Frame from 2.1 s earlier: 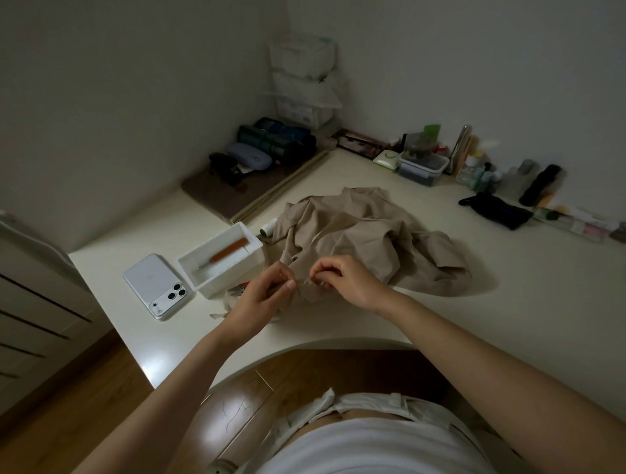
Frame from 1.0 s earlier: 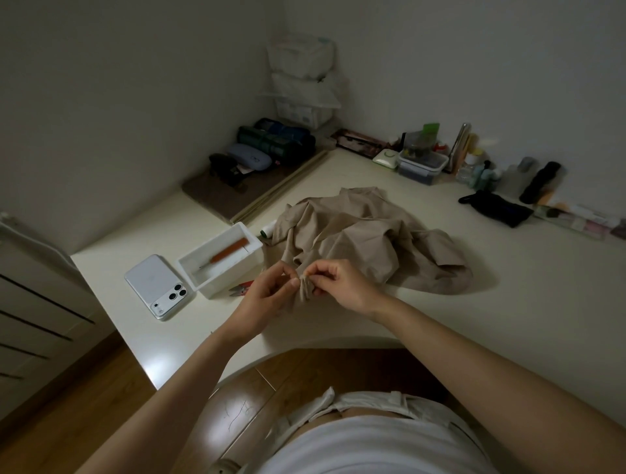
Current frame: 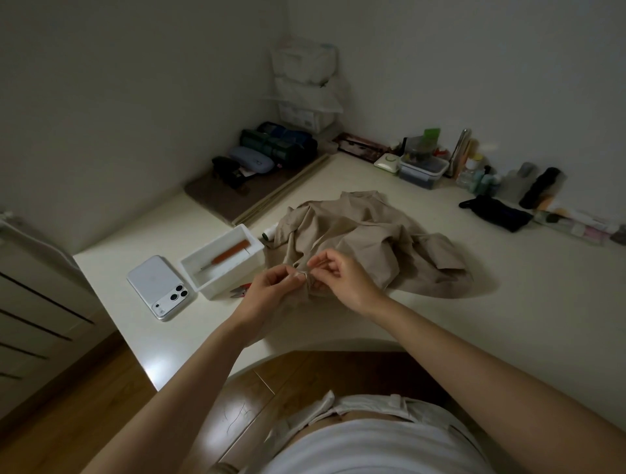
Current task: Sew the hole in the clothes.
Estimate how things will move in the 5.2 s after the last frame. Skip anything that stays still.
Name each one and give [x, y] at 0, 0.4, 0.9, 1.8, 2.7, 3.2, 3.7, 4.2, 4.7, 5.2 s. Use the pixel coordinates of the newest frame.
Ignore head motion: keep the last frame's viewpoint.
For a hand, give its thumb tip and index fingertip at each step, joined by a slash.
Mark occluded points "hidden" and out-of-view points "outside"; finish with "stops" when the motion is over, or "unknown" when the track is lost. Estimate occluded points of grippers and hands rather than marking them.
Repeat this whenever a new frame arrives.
sewing needle with thread: [306, 271] [300, 273] [343, 288] [345, 294] [330, 283] [313, 276] [343, 286] [311, 270] [324, 269] [352, 290]
left hand: [305, 276]/[310, 283] [307, 276]/[311, 284] [288, 267]/[290, 274] [284, 256]/[286, 264] [290, 259]/[290, 267] [298, 261]/[299, 269] [296, 256]/[297, 264] [297, 257]/[297, 265] [306, 266]/[308, 274] [295, 310]/[288, 318]
right hand: [310, 268]/[306, 263] [300, 273]/[300, 275] [345, 280]/[337, 291] [343, 299]/[351, 303] [325, 284]/[328, 291] [313, 279]/[319, 289] [342, 289]/[344, 292] [315, 271]/[319, 281] [322, 278]/[322, 264] [347, 295]/[355, 300]

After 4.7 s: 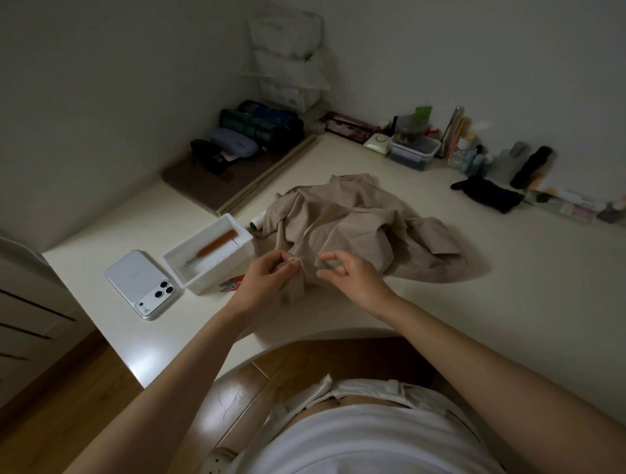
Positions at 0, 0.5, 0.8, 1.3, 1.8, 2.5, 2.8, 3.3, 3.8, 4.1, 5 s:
sewing needle with thread: [318, 261] [348, 281] [355, 284] [353, 283] [334, 273] [323, 286] [321, 281] [313, 272] [313, 272] [308, 276] [313, 268]
left hand: [299, 259]/[302, 268] [289, 303]/[282, 312] [266, 292]/[272, 278] [324, 292]/[324, 294] [316, 283]/[320, 289] [313, 277]/[312, 281] [315, 279]/[317, 283] [311, 272]/[308, 276] [310, 275]/[311, 278] [297, 269]/[302, 269] [309, 273]/[313, 278]
right hand: [317, 270]/[316, 255] [343, 285]/[351, 291] [350, 291]/[356, 297] [350, 288]/[354, 291] [344, 269]/[329, 267] [328, 286]/[330, 290] [324, 281]/[325, 287] [315, 271]/[317, 278] [314, 272]/[315, 277] [311, 279]/[311, 288] [319, 266]/[319, 262]

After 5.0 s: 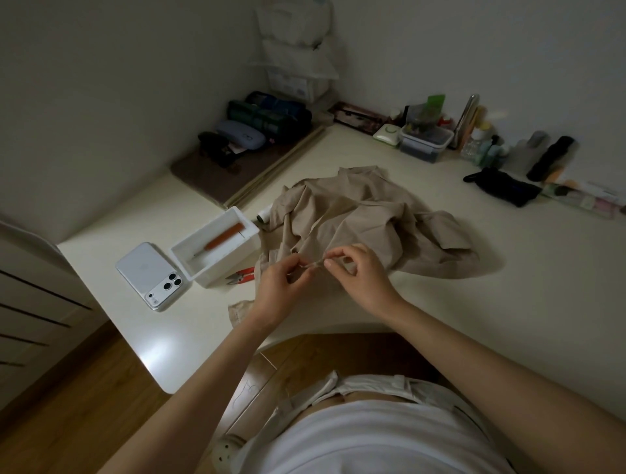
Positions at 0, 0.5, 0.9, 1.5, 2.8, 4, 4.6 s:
beige garment: [348, 232] [349, 226] [342, 217] [346, 230] [341, 235] [345, 237] [353, 234]
sewing needle with thread: [319, 262] [320, 245] [332, 225] [344, 232] [314, 255] [373, 262] [382, 265]
left hand: [314, 267]/[318, 272] [313, 310]/[315, 308] [321, 262]/[333, 272] [279, 243]/[290, 250] [245, 258]/[252, 250] [274, 287]/[277, 264] [314, 258]/[313, 243]
right hand: [325, 260]/[325, 256] [322, 236]/[314, 245] [340, 219]/[328, 224] [347, 229]/[334, 242] [313, 248]/[311, 261] [378, 264]/[378, 260] [384, 268]/[387, 266]

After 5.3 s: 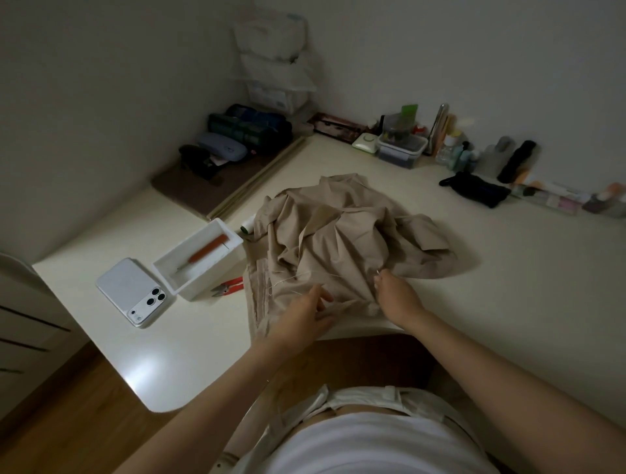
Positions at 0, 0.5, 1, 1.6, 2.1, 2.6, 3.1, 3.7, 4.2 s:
sewing needle with thread: [377, 274] [343, 285] [348, 297] [350, 297] [356, 300] [355, 308] [326, 293] [327, 294] [294, 309]
left hand: [335, 314]/[333, 296] [331, 320]/[324, 315] [329, 335]/[322, 337] [317, 321]/[313, 318] [317, 307]/[324, 315] [328, 321]/[324, 329] [311, 323]/[311, 309] [296, 331]/[293, 320] [278, 310]/[283, 313]
right hand: [377, 276]/[379, 284] [346, 283]/[338, 287] [354, 300]/[347, 308] [356, 302]/[350, 311] [358, 303]/[353, 310] [358, 311]/[351, 315] [334, 283]/[327, 287] [330, 293]/[324, 302] [303, 302]/[294, 310]

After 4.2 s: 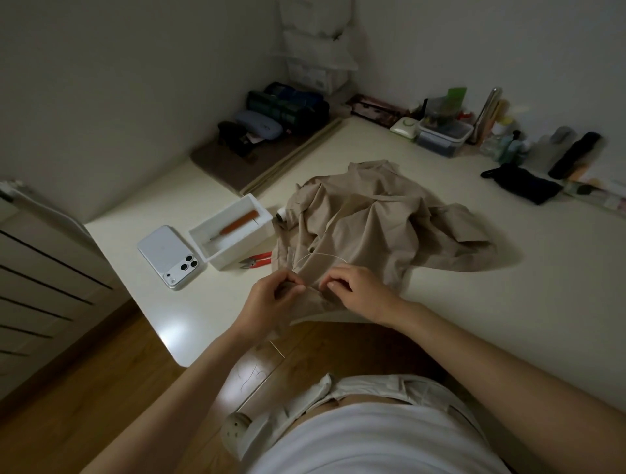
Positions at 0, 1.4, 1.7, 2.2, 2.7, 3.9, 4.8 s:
beige garment: [362, 230] [364, 227] [364, 226] [362, 225] [361, 226] [347, 231] [346, 229]
sewing needle with thread: [317, 286] [314, 274] [313, 260] [299, 253] [303, 256] [357, 188] [409, 147]
left hand: [302, 286]/[306, 288] [312, 276]/[319, 282] [310, 263]/[317, 274] [303, 256]/[313, 264] [306, 261]/[309, 270] [303, 186]/[317, 199] [302, 214]/[307, 225]
right hand: [326, 280]/[318, 287] [321, 276]/[313, 280] [329, 258]/[320, 261] [308, 261]/[304, 238] [309, 242]/[307, 245] [354, 190]/[345, 202] [390, 146]/[380, 155]

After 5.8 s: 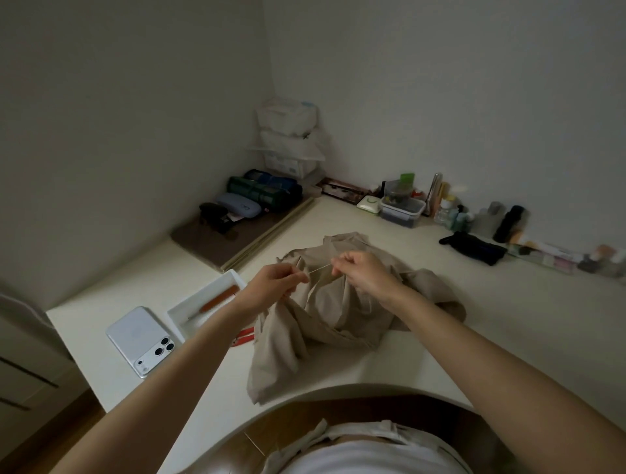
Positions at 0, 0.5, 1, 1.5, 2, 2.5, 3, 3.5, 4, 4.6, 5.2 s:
beige garment: [335, 303] [337, 302] [336, 303] [339, 290] [342, 295] stops
sewing needle with thread: [334, 261] [354, 254] [320, 281] [334, 302] [352, 311] [336, 328] [337, 327] [338, 325] [339, 324] [337, 318] [318, 321]
left hand: [303, 274]/[308, 283] [313, 316]/[311, 317] [302, 292]/[305, 303] [296, 308]/[294, 313] [273, 329]/[274, 317] [305, 341]/[307, 335] [302, 328]/[301, 329] [296, 322]/[302, 313] [327, 327]/[325, 328] [312, 320]/[313, 324] [303, 313]/[301, 315]
right hand: [332, 256]/[332, 273] [357, 250]/[351, 263] [321, 292]/[322, 277] [324, 309]/[328, 318] [349, 331]/[349, 320] [329, 335]/[331, 333] [330, 330]/[331, 331] [332, 327]/[333, 330] [335, 326]/[337, 329] [328, 321]/[332, 322] [327, 324]/[325, 331]

